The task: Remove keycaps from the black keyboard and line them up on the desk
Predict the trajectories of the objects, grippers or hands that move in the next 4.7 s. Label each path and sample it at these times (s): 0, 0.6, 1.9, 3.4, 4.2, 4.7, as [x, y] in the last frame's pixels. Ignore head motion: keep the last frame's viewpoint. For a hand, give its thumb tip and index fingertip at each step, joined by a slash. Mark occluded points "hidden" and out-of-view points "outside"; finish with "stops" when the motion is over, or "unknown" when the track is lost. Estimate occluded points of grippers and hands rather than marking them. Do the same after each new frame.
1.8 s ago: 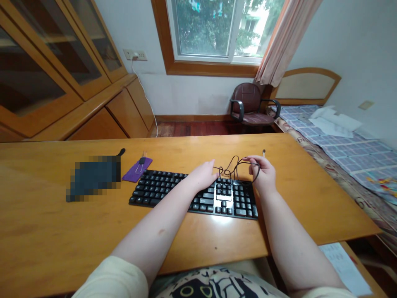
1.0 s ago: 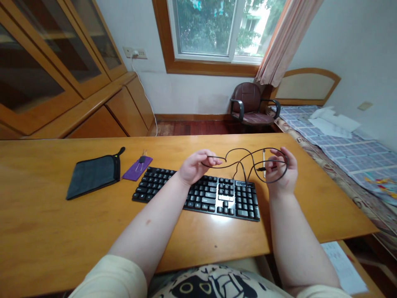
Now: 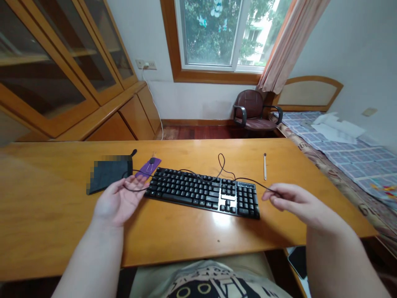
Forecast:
black keyboard cable: [214, 175] [198, 201] [144, 220] [209, 164] [219, 160] [211, 157]
left hand: [130, 180]/[132, 179] [213, 195]/[210, 177] [228, 174]/[225, 175] [142, 182]/[143, 188] [136, 196]/[136, 202] [124, 192]/[129, 198]
right hand: [272, 200]/[266, 200] [191, 231]/[186, 230] [231, 172]/[227, 173] [266, 146]/[265, 155] [265, 143]/[261, 150] [253, 151]/[256, 149]

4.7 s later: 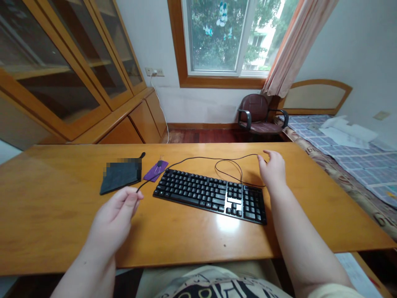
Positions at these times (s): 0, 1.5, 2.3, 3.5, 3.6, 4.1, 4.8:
black keyboard cable: [218, 161] [248, 149] [223, 154] [237, 177] [245, 172] [225, 160] [232, 153]
left hand: [137, 193]/[141, 199] [228, 173]/[228, 174] [207, 147]/[207, 154] [219, 156]/[221, 162] [225, 162]/[227, 170] [215, 161]/[215, 168] [228, 171]/[224, 181]
right hand: [260, 155]/[262, 153] [275, 133]/[272, 120] [237, 150]/[227, 162] [256, 191]/[252, 204] [272, 179]/[260, 193] [230, 160]/[235, 172] [228, 156]/[227, 159]

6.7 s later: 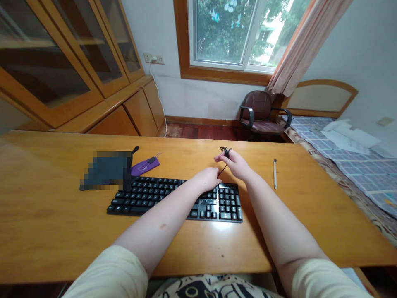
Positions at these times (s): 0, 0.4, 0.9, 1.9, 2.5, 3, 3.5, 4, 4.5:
black keyboard cable: [225, 155] [220, 166] [217, 171] [223, 176] stops
left hand: [220, 181]/[220, 178] [216, 166]/[212, 162] [215, 173]/[222, 168] [219, 178]/[218, 179] [219, 178]/[221, 166] [220, 176]/[220, 172] [219, 172]/[224, 170] [217, 173]/[223, 168] [219, 169]/[224, 171]
right hand: [220, 156]/[220, 158] [217, 174]/[218, 174] [217, 174]/[216, 180] [228, 171]/[226, 168] [222, 176]/[225, 179] [225, 172]/[224, 169] [223, 175]/[222, 173] [219, 182]/[219, 176] [226, 174]/[226, 170]

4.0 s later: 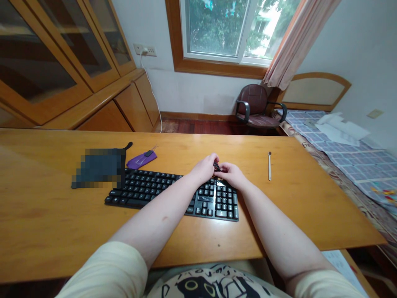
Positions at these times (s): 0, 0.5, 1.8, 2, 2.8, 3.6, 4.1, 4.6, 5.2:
left hand: [213, 167]/[219, 162] [215, 163]/[220, 165] [215, 170]/[219, 165] [214, 171]/[218, 165] [213, 171]/[218, 165] [215, 175]/[219, 167] [217, 177]/[216, 174] [218, 177]/[222, 166] [215, 165]/[218, 160]
right hand: [215, 175]/[215, 170] [221, 168]/[222, 164] [219, 168]/[219, 167] [228, 161]/[226, 160] [222, 165]/[226, 162] [221, 170]/[227, 164] [221, 167]/[224, 166] [225, 162]/[226, 161] [222, 163]/[221, 162]

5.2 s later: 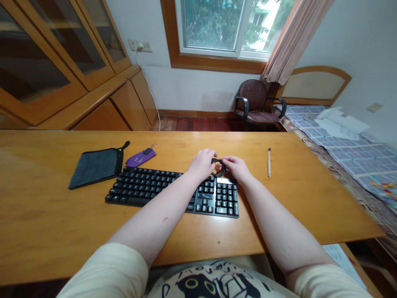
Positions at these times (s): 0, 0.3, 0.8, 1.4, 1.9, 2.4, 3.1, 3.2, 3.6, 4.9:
black keyboard cable: [218, 167] [219, 167] [218, 167] [216, 168] [217, 167] [216, 168] [211, 170] [211, 170] [210, 169] [211, 173]
left hand: [214, 162]/[217, 157] [218, 162]/[218, 160] [219, 166]/[222, 163] [215, 159]/[215, 160] [216, 164]/[218, 162] [216, 163]/[218, 162] [183, 146]/[182, 138] [173, 148]/[172, 140] [130, 183]/[121, 176] unknown
right hand: [221, 161]/[221, 160] [218, 167]/[218, 163] [222, 164]/[219, 162] [218, 168]/[220, 161] [220, 176]/[217, 162] [218, 177]/[216, 165] [219, 169]/[218, 165] [219, 168]/[218, 165] [218, 170]/[211, 167] [212, 173]/[209, 172]

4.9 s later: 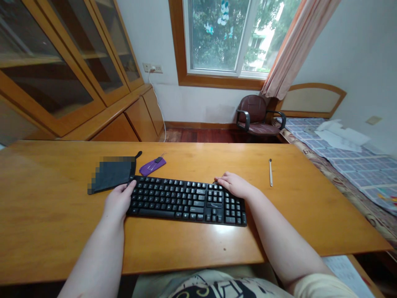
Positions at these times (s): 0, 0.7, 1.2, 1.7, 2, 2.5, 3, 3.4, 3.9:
black keyboard: [186, 200] [189, 194] [206, 181] [208, 180] [208, 180] [208, 180] [211, 181] [205, 189] [207, 199]
black keyboard cable: [216, 181] [232, 162] [232, 162] [232, 162] [232, 162] [232, 162] [232, 162] [232, 162] [243, 176]
black wire keycap puller: [158, 161] [158, 161] [158, 161] [158, 161] [155, 160] [235, 186] [274, 164] [267, 169] [257, 177]
right hand: [218, 181]/[215, 180] [236, 193]/[241, 180] [245, 166]/[249, 160] [245, 167]/[250, 160] [251, 165]/[255, 161] [239, 175]/[221, 176] [271, 159]/[264, 163] [259, 169]/[252, 174] [252, 167]/[242, 174]

